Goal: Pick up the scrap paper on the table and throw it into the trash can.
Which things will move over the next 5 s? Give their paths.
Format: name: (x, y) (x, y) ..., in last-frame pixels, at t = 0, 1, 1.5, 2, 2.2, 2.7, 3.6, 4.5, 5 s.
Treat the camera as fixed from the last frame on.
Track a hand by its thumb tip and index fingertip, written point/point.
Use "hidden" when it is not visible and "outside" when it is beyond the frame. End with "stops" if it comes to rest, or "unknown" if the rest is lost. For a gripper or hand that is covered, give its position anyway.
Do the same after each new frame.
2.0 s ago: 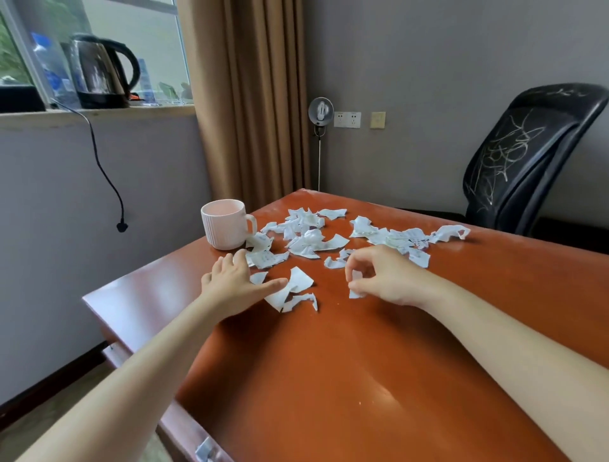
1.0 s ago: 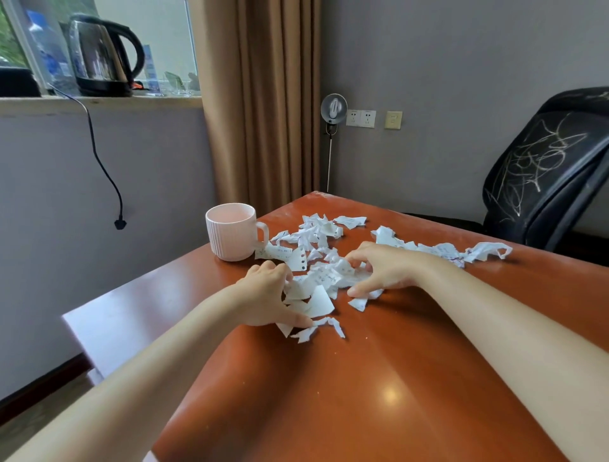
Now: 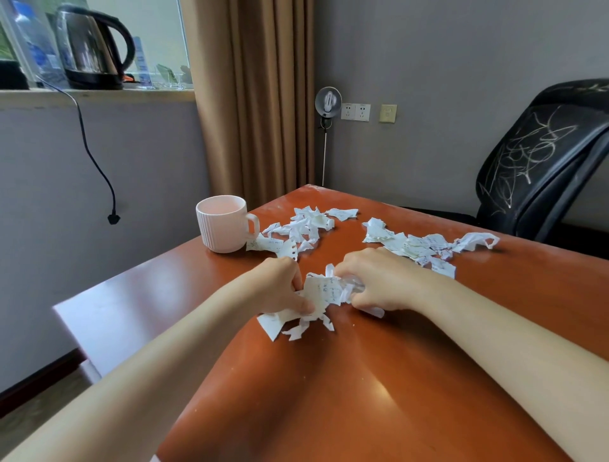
bunch of written paper scraps: (285, 311) (271, 314) (269, 316) (273, 314) (271, 313) (269, 315) (202, 276) outside outside
crumpled wad of white paper scraps: (350, 289) (383, 299) (387, 314) (400, 339) (401, 343) (402, 348) (304, 261) outside outside
paper scraps with thin strips: (314, 310) (322, 299) stops
left hand: (315, 307)/(302, 290) (281, 315)/(270, 277) (276, 319)/(265, 294) (277, 319)/(270, 290) (277, 319)/(269, 288) (276, 320)/(267, 289) (212, 275)/(219, 271) outside outside
right hand: (347, 293)/(339, 283) (363, 305)/(358, 269) (361, 290)/(362, 286) (382, 326)/(378, 304) (388, 343)/(379, 296) (399, 342)/(390, 328) (291, 261)/(309, 270) outside outside

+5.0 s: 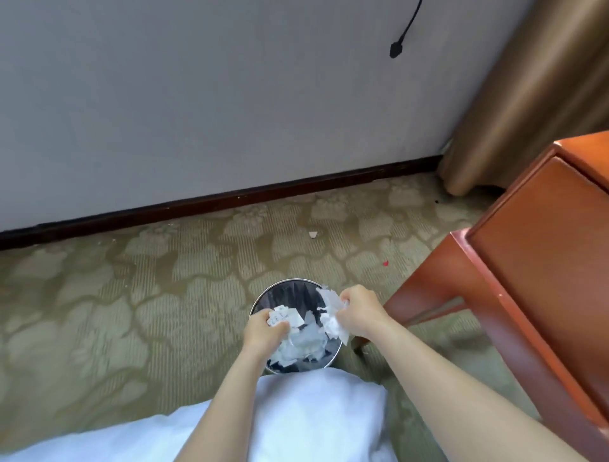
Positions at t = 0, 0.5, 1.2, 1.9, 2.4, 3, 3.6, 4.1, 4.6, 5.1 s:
bunch of written paper scraps: (285, 318) (288, 332) (290, 352) (290, 352) hidden hidden hidden hidden hidden hidden
crumpled wad of white paper scraps: (332, 315) (314, 326) (313, 346) (313, 346) hidden hidden hidden hidden hidden hidden
left hand: (283, 328)/(284, 326) (278, 327)/(272, 322) (298, 304)/(301, 301) unknown
right hand: (354, 312)/(352, 303) (320, 325)/(320, 319) (334, 297)/(325, 301) unknown

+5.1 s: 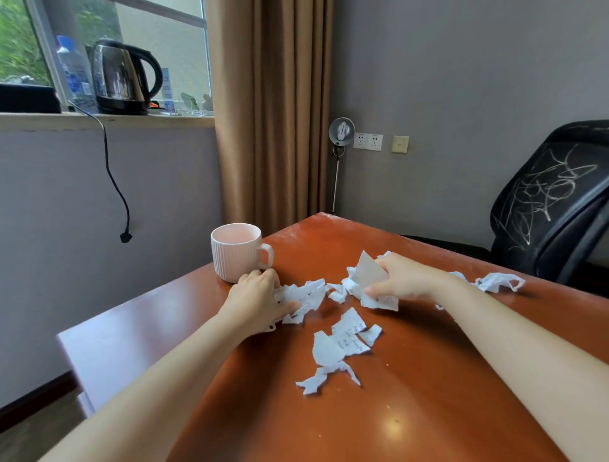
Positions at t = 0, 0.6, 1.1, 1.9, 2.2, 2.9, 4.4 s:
paper scraps with a long twisted strip: (298, 301) (281, 310) (277, 313) (273, 302) (264, 283) (242, 215) outside
bunch of torn white paper pieces: (369, 282) (375, 291) (364, 305) (357, 304) (365, 280) (324, 230) outside
left hand: (300, 296)/(280, 282) (274, 329)/(276, 289) (276, 332)/(264, 314) (271, 319)/(254, 316) (267, 297)/(255, 299) (241, 213)/(236, 219) outside
right hand: (361, 290)/(365, 284) (359, 295)/(351, 257) (365, 296)/(347, 273) (356, 311)/(357, 298) (366, 275)/(384, 276) (323, 221)/(314, 216) outside

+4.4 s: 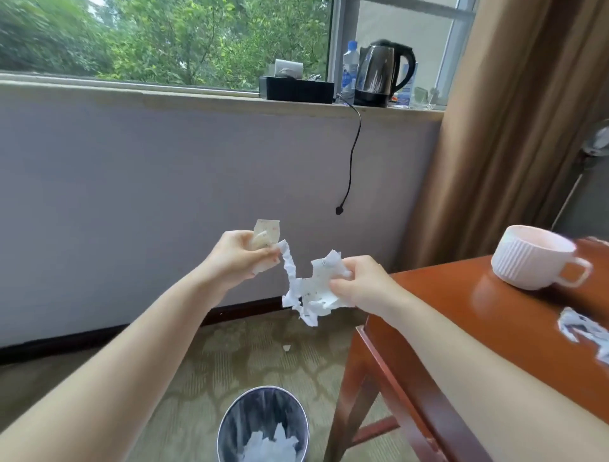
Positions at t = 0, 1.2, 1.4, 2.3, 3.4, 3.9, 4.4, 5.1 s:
paper scraps with a long twisted strip: (276, 250) (249, 435) (260, 455) (260, 455) hidden hidden hidden hidden
bunch of torn white paper pieces: (324, 284) (279, 443) (281, 451) (281, 451) hidden hidden hidden hidden
left hand: (288, 244)/(266, 252) (252, 421)/(246, 424) (251, 424)/(246, 424) (403, 342)/(400, 346) outside outside outside outside
right hand: (334, 283)/(336, 288) (283, 417)/(287, 411) (289, 412)/(290, 414) (419, 321)/(401, 312) outside outside outside outside

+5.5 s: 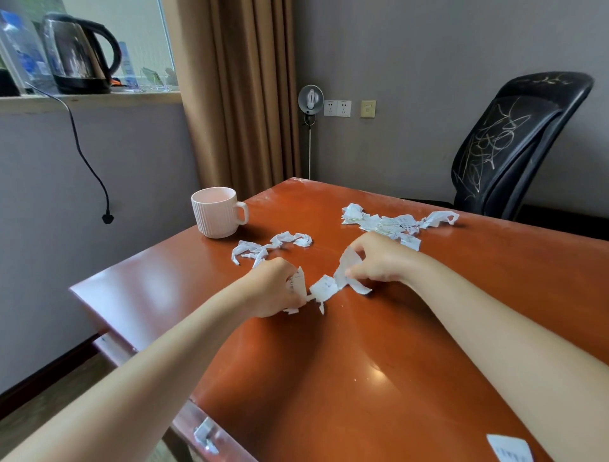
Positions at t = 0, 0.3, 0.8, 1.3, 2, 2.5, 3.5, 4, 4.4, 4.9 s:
paper scraps with thin strips: (300, 289) (286, 276) (328, 279) (312, 270) (264, 252) (290, 245) (300, 243) (299, 243) (299, 242) (280, 203)
bunch of flat white paper scraps: (389, 225) (389, 225) (389, 225) (389, 225) (381, 233) (386, 236) (387, 240) (378, 242) (367, 231) (345, 184)
left hand: (304, 296)/(290, 291) (293, 278)/(287, 282) (332, 281)/(329, 264) (311, 269)/(304, 268) (263, 255)/(253, 249) (290, 248)/(293, 216) (299, 244)/(296, 240) (299, 244)/(296, 240) (298, 243)/(296, 239) (286, 195)/(278, 204)
right hand: (354, 277)/(355, 268) (353, 285)/(353, 274) (360, 291)/(360, 282) (365, 255)/(367, 256) (371, 233)/(371, 229) (371, 239)/(371, 220) (377, 225)/(375, 222) (373, 246)/(374, 226) (374, 238)/(381, 230) (340, 184)/(339, 183)

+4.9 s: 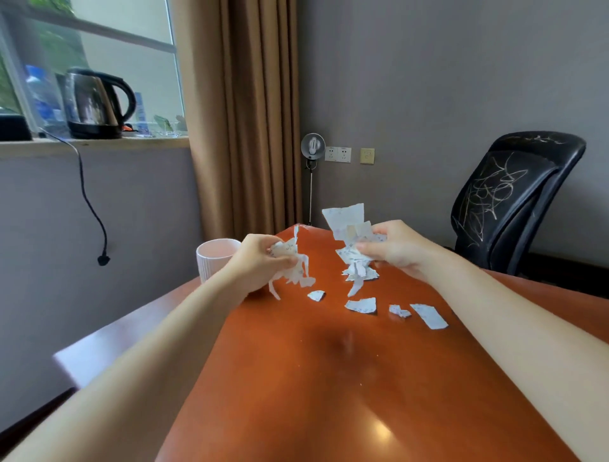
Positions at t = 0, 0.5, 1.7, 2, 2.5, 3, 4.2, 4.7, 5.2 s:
paper scraps with thin strips: (290, 262) (132, 278) outside outside outside outside hidden hidden hidden
bunch of flat white paper scraps: (354, 238) (195, 242) outside outside outside outside hidden hidden hidden
small triangular paper scrap: (316, 295) (316, 295) (316, 295) (316, 295) (316, 295) (316, 295) (316, 295) (321, 295) (337, 289)
rectangular paper scrap: (429, 316) hidden hidden hidden hidden hidden hidden (442, 315) (427, 306)
left hand: (297, 255)/(289, 265) (136, 275)/(118, 289) outside outside outside outside (330, 331)/(327, 329) (323, 296)/(313, 290) (346, 303)/(339, 291)
right hand: (353, 243)/(350, 240) (193, 256)/(186, 258) outside outside outside outside (422, 344)/(406, 336) (434, 318)/(419, 302) (417, 315)/(405, 299)

